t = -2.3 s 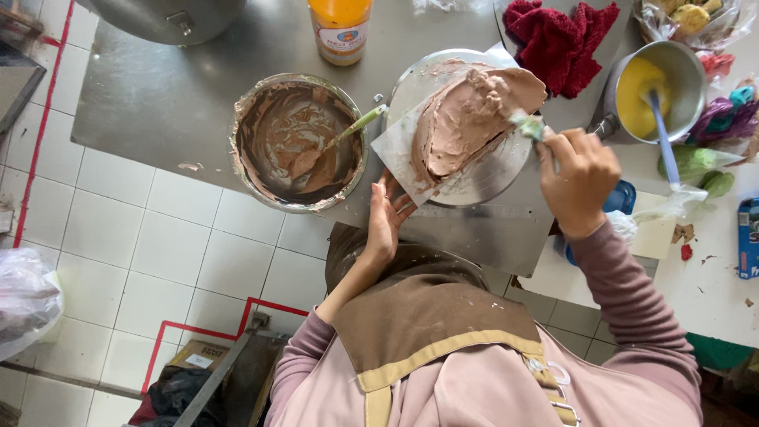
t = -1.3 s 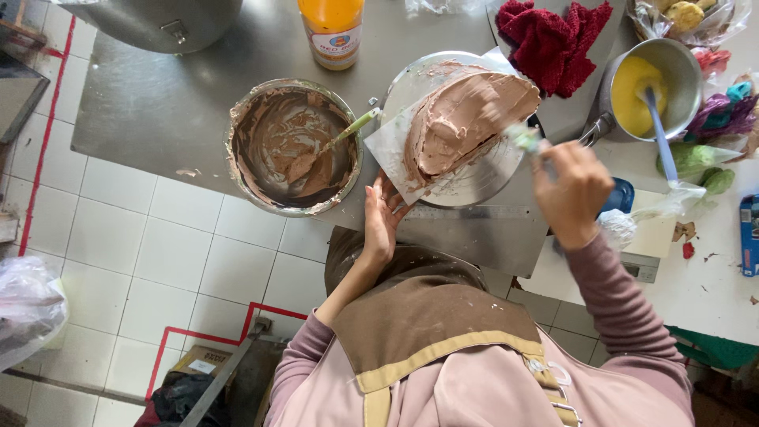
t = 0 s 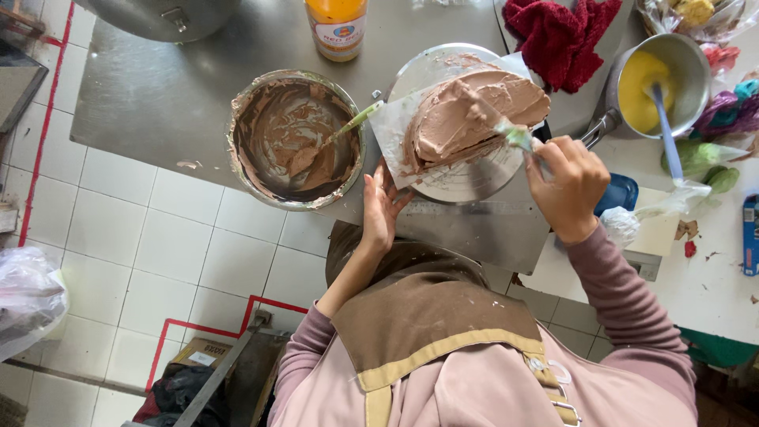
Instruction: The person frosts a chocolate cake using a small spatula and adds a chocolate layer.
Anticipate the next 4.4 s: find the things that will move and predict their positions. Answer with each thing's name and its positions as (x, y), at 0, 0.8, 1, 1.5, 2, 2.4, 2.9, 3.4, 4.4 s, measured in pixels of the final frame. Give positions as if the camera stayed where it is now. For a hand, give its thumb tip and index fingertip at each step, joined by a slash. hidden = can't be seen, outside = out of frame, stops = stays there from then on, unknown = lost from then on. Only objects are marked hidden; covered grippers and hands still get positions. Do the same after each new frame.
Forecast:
small offset spatula with blue-green handle: (512, 133) (506, 130) (507, 123) (547, 119) (536, 117) (510, 122) (525, 127) (499, 142) (553, 140)
left hand: (364, 176)/(387, 155) (374, 179)/(396, 163) (376, 180)/(398, 166) (374, 179)/(397, 164) (375, 179)/(398, 166) (376, 181)/(400, 166) (374, 179)/(396, 164) stops
right hand: (524, 156)/(535, 158) (520, 145)/(535, 153) (519, 147)/(530, 152) (564, 136)/(575, 137) (545, 132)/(560, 136) (516, 143)/(531, 147) (543, 149)/(554, 148) (515, 157)/(528, 155) (550, 165)/(564, 167)

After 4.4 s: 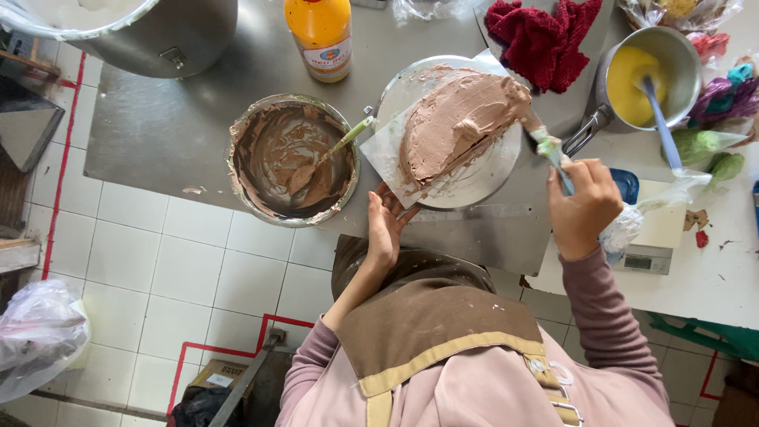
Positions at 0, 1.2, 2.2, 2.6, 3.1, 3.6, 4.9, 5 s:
small offset spatula with blue-green handle: (547, 146) (535, 114) (489, 138) (476, 55) (447, 40) (482, 2) (419, 22) (410, 26)
half-round chocolate frosted cake on parchment paper: (461, 123) (464, 120) (467, 117) (474, 108) (472, 96) (469, 95) (445, 97) (445, 95)
round metal cake turntable: (449, 132) (452, 127) (454, 126) (460, 116) (452, 106) (452, 108) (440, 111) (440, 110)
left hand: (369, 192)/(393, 175) (377, 193)/(401, 178) (379, 190)/(403, 173) (402, 188)/(431, 178) (413, 182)/(435, 171) (451, 194)/(467, 189) (415, 181)/(437, 167) (414, 180)/(436, 167)
right hand: (546, 171)/(560, 172) (548, 131)/(564, 129) (521, 153)/(508, 137) (517, 42)/(507, 33) (490, 11)/(473, 6) outside outside outside

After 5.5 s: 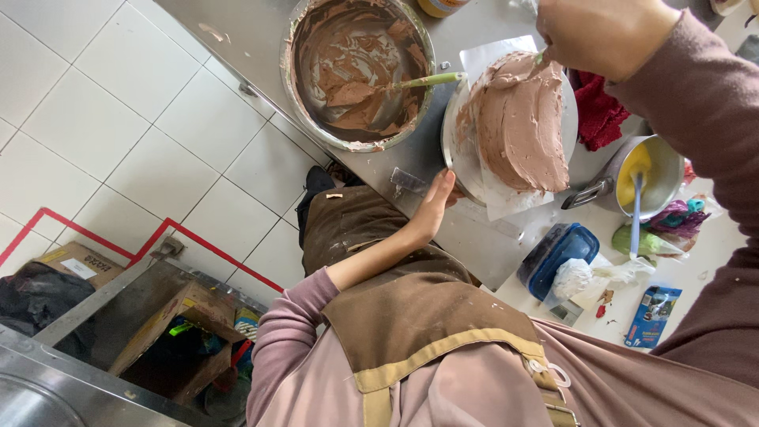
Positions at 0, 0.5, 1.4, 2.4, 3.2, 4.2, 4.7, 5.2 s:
small offset spatula with blue-green handle: (536, 63) (532, 108) (516, 142) hidden (534, 98) hidden hidden hidden
half-round chocolate frosted cake on parchment paper: (522, 125) (524, 136) (513, 138) (516, 137) (524, 131) (500, 134) (506, 135) (497, 132)
left hand: (447, 174)/(459, 167) (425, 165)/(435, 148) (423, 163)/(446, 158) (427, 160)/(454, 151) (432, 165)/(456, 159) (422, 155)/(448, 148) (419, 155)/(442, 144) (420, 156)/(441, 144)
right hand: (561, 41)/(548, 29) (573, 91)/(573, 96) (558, 128)/(562, 134) (553, 110)/(559, 110) (563, 84)/(564, 78) (543, 135)/(551, 145) (543, 117)/(553, 117) (537, 135)/(544, 137)

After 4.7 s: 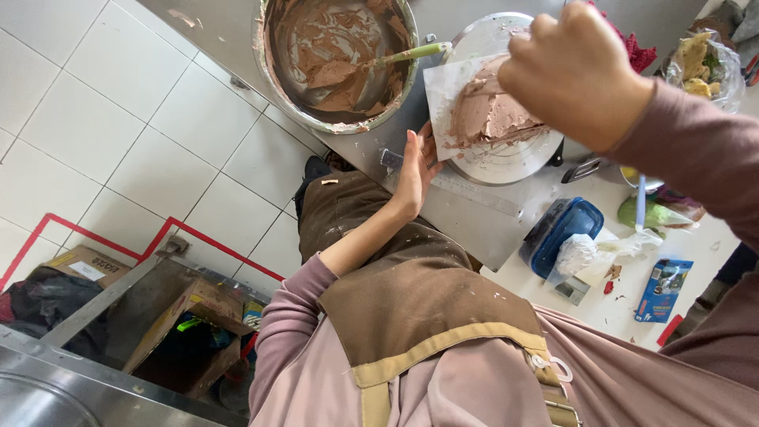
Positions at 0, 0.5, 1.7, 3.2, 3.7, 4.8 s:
small offset spatula with blue-green handle: hidden hidden (467, 122) hidden hidden (549, 170)
half-round chocolate frosted cake on parchment paper: (498, 107) (488, 105) (482, 94) (496, 103) (504, 106) (513, 116)
left hand: (408, 133)/(433, 121) (408, 133)/(432, 121) (401, 123)/(434, 115) (402, 117)/(430, 110) (396, 114)/(432, 104) (390, 113)/(423, 106)
right hand: (533, 81)/(542, 80) (527, 101)/(534, 103) (515, 121)/(517, 123) (539, 94)/(549, 86) (547, 114)/(560, 115) (579, 181)/(587, 183)

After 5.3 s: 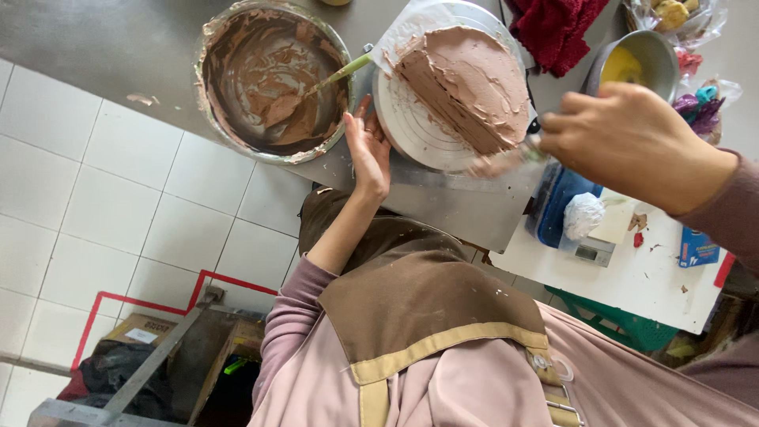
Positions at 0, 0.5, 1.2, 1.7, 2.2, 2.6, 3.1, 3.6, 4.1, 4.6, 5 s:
small offset spatula with blue-green handle: (525, 152) (482, 107) (466, 96) (483, 128) (472, 105) (482, 116) (480, 126) hidden hidden hidden (431, 65)
half-round chocolate frosted cake on parchment paper: (468, 87) (465, 79) (462, 84) (466, 84) (466, 84) (467, 86) (472, 92) (477, 99) (477, 101) (475, 100) (470, 97)
left hand: (344, 117)/(370, 95) (353, 123)/(386, 108) (354, 121)/(384, 104) stops
right hand: (575, 153)/(548, 145) (518, 116)/(527, 115) (497, 90)/(498, 84) (529, 137)/(534, 135) (520, 118)/(541, 121) (523, 134)/(526, 134) (524, 138)/(536, 138) (474, 55)/(488, 55) (460, 54)/(473, 60) (462, 54)/(475, 52) (468, 41)/(474, 43)

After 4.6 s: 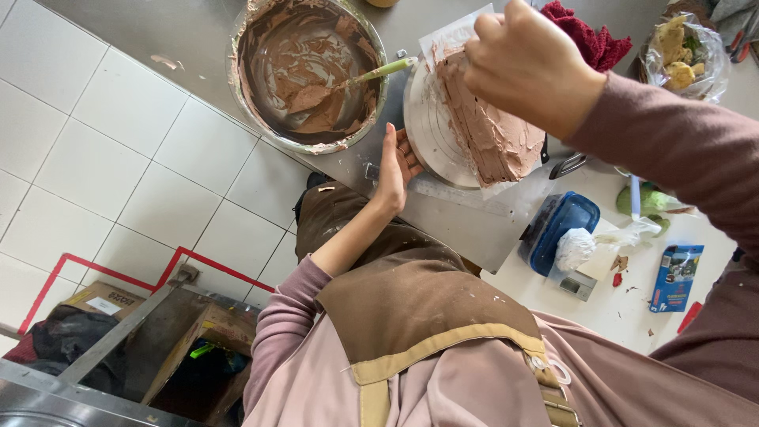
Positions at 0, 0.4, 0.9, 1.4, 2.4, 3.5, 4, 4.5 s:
small offset spatula with blue-green handle: hidden (468, 80) (476, 135) (488, 151) (511, 180) (519, 164) (541, 137) (548, 145)
half-round chocolate frosted cake on parchment paper: (497, 121) (492, 118) (483, 104) (489, 105) (483, 119) (475, 124) stops
left hand: (387, 128)/(417, 125) (394, 127)/(424, 132) (386, 123)/(414, 121) (384, 122)/(415, 122) (369, 130)/(404, 132) (367, 132)/(395, 133) (374, 141)/(396, 140) (375, 142)/(395, 141)
right hand: (501, 75)/(514, 74) (508, 63)/(513, 67) (518, 125)/(525, 131) (512, 176)/(523, 183) (529, 198)/(531, 185) (539, 176)/(546, 165) (545, 154)/(555, 151) (553, 162)/(564, 160)

